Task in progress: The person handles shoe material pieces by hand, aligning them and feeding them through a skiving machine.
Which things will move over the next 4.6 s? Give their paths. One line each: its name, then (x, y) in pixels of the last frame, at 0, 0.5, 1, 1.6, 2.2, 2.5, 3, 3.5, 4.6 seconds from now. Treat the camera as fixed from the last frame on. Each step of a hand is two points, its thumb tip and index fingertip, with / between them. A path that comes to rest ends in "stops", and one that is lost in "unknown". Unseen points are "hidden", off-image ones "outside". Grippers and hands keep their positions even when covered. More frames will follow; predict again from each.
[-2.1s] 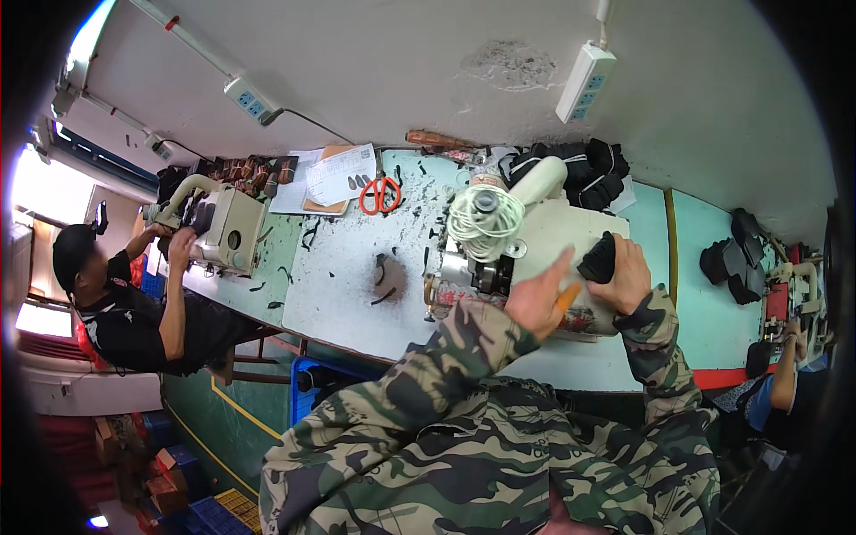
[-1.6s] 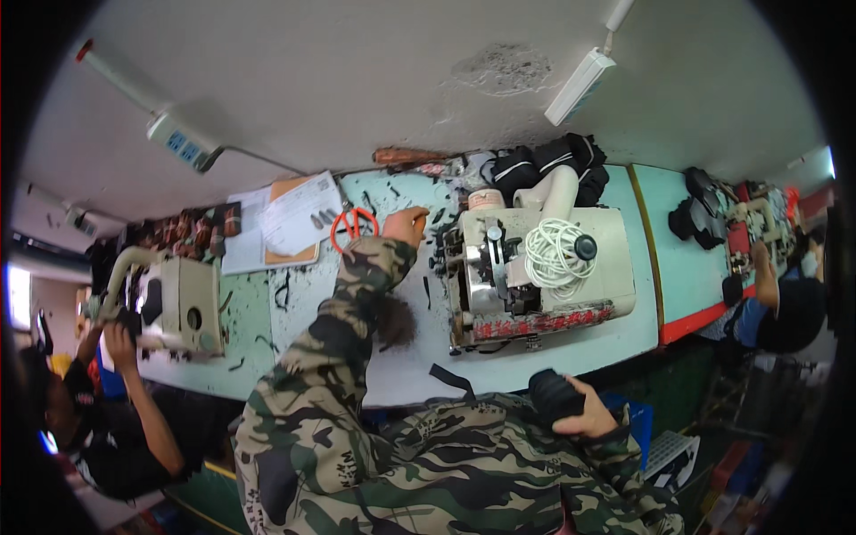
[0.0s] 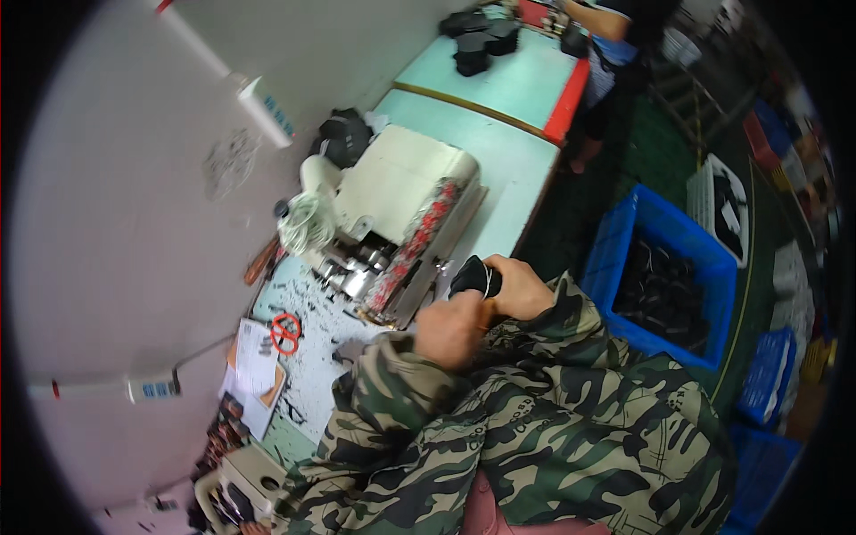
stack of black shoe pieces: (326, 180) (326, 180) (326, 180) (342, 215) (481, 242) (483, 301) (450, 353) (526, 225) (438, 381)
white elastic band: hidden hidden (307, 139) (326, 207) (490, 223) (488, 354) (406, 459) (465, 372) (357, 419)
left hand: (480, 304)/(464, 304) (458, 307)/(463, 305) (402, 357)/(409, 355) (456, 426)/(454, 423) (475, 279)/(456, 250) (466, 360)/(463, 352) (405, 435)/(393, 435) (507, 402)/(498, 398) (359, 409)/(367, 403)
right hand: (475, 312)/(478, 275) (589, 275)/(575, 288) (447, 188)/(441, 173) (341, 194)/(322, 147) (515, 202)/(445, 216) (512, 324)/(443, 310) (437, 427)/(396, 368) (541, 225)/(511, 230) (418, 443)/(369, 404)

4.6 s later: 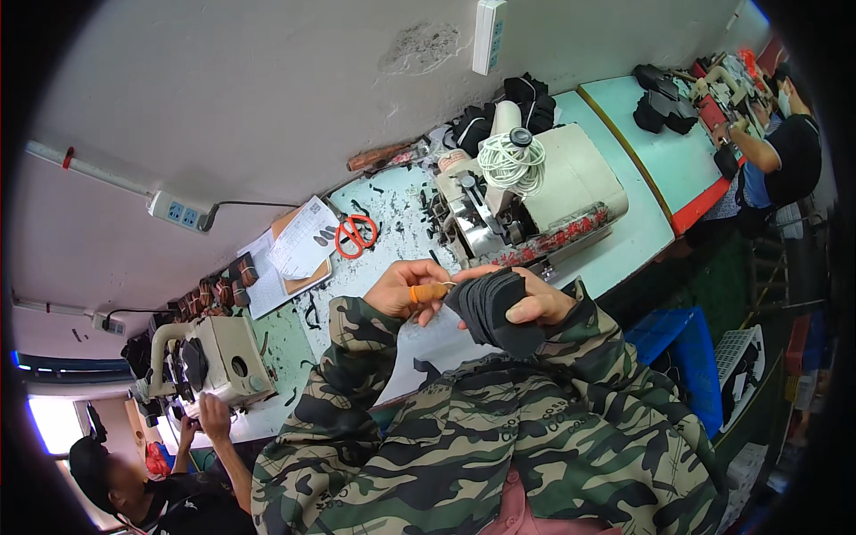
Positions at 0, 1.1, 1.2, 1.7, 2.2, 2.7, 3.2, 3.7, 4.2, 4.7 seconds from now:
stack of black shoe pieces: (496, 310) (457, 322) (420, 315) (391, 311) (388, 313) (389, 313) (392, 310) (394, 310) (352, 320) (365, 315)
small pile of black shoe pieces: hidden hidden hidden hidden hidden hidden hidden hidden (410, 292) (407, 274)
left hand: (437, 286)/(444, 285) (415, 352)/(404, 333) (408, 360)/(398, 346) (401, 314)/(371, 315) (407, 324)/(361, 310) (409, 323)/(364, 309) (414, 319)/(363, 307) (411, 319)/(360, 305) (371, 319)/(349, 321) (383, 319)/(352, 322)
right hand: (517, 316)/(460, 280) (463, 332)/(454, 294) (423, 324)/(429, 286) (412, 304)/(414, 299) (405, 309)/(412, 308) (404, 310)/(411, 311) (415, 308)/(416, 310) (414, 309)/(418, 312) (411, 288)/(415, 285) (383, 333)/(384, 311)

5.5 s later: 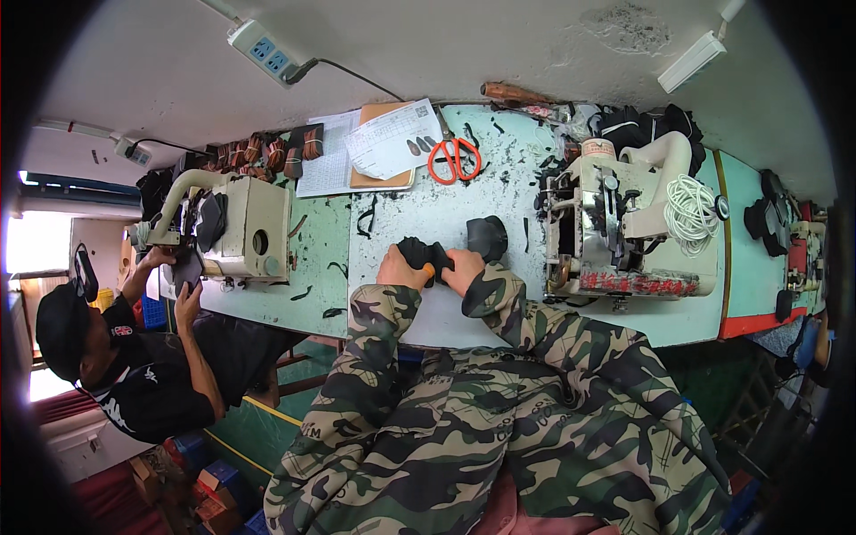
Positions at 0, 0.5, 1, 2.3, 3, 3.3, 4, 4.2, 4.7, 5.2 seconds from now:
stack of black shoe pieces: (423, 258) (407, 262) (440, 281) (449, 276) (450, 273) (428, 264) stops
left hand: (428, 268)/(400, 253) (403, 265)/(410, 253) (441, 288)/(422, 281) (456, 293)/(437, 250) (443, 282)/(426, 250) (433, 280)/(409, 244) (442, 286)/(415, 263) stops
right hand: (443, 260)/(448, 259) (408, 279)/(417, 263) (450, 301)/(459, 267) (459, 278)/(468, 274) (468, 270)/(473, 266) (496, 231)/(499, 222) (440, 273)/(446, 269) stops

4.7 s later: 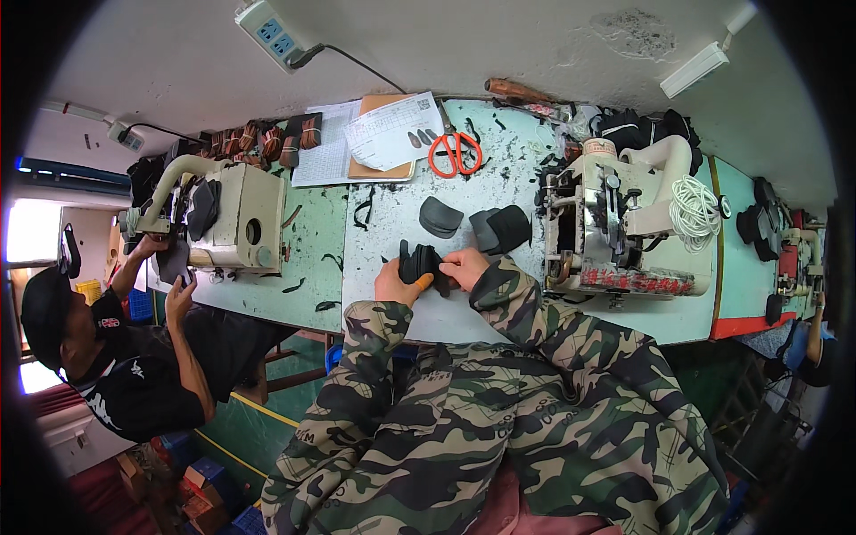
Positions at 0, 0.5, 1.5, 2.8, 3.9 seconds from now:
right hand: (436, 265)/(437, 268) (438, 265)/(440, 267) (425, 261)/(434, 263) (427, 268)/(448, 268) (444, 227)/(446, 212)

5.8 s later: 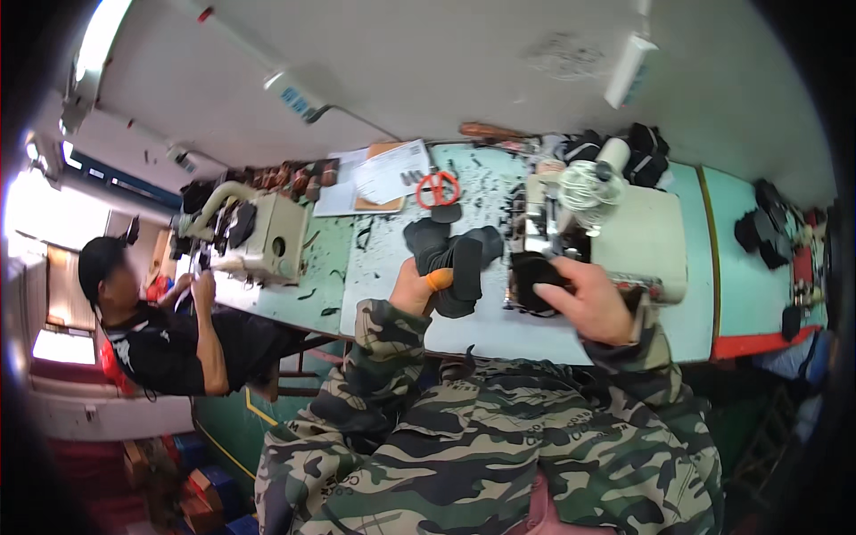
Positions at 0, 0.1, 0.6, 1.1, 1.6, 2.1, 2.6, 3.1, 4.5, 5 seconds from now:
stack of black shoe pieces: (452, 269) (483, 266) (537, 269) (596, 297) (613, 291) (604, 261) (627, 263) (629, 234) (614, 246) (599, 290)
left hand: (447, 270)/(453, 251) (493, 276)/(492, 252) (551, 283)/(548, 254) (588, 298)/(595, 284) (598, 290)/(605, 286) (609, 272)/(608, 262) (621, 263)/(620, 258) (611, 245)/(612, 238) (610, 229)/(612, 222) (590, 289)/(599, 275)
right hand: (542, 287)/(541, 278) (550, 286)/(552, 277) (643, 278)/(638, 265) (625, 333)/(624, 322) (643, 323)/(643, 313) (663, 275)/(666, 248) (636, 276)/(633, 261) (635, 247)/(635, 217) (621, 267)/(630, 230) (593, 299)/(591, 281)

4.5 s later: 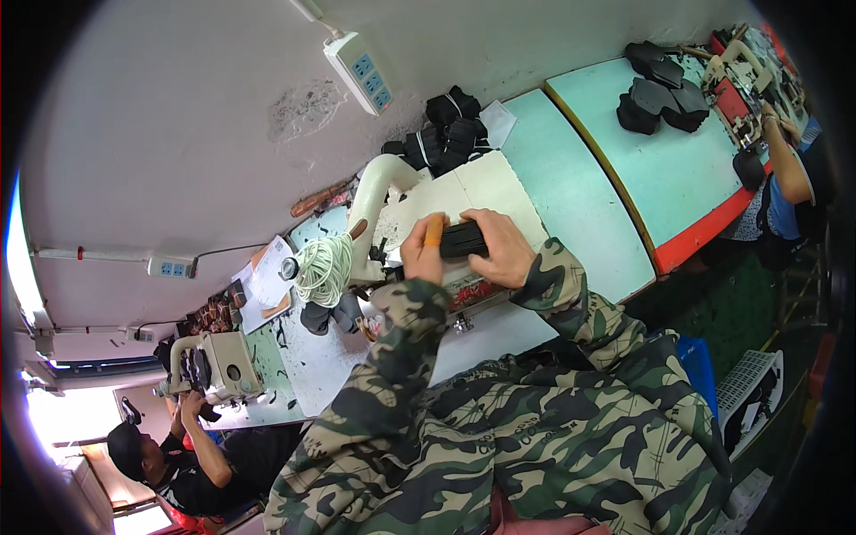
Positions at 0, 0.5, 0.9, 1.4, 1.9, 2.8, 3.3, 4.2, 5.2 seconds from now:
stack of black shoe pieces: (461, 241) (461, 297) (386, 325) (390, 320) (375, 326) (378, 328) (377, 328) (391, 327) (389, 328)
left hand: (449, 227)/(450, 218) (444, 305)/(448, 285) (389, 302)/(396, 303) (400, 284)/(410, 279) (399, 285)/(410, 276) (405, 270)/(414, 255) (405, 272)/(414, 253) (399, 289)/(408, 265) (393, 300)/(401, 271)
right hand: (479, 257)/(467, 217) (459, 308)/(455, 288) (434, 302)/(441, 285) (445, 296)/(439, 285) (447, 293)/(440, 282) (442, 299)/(435, 284) (450, 297)/(444, 278) (443, 306)/(434, 281) (448, 307)/(437, 277)

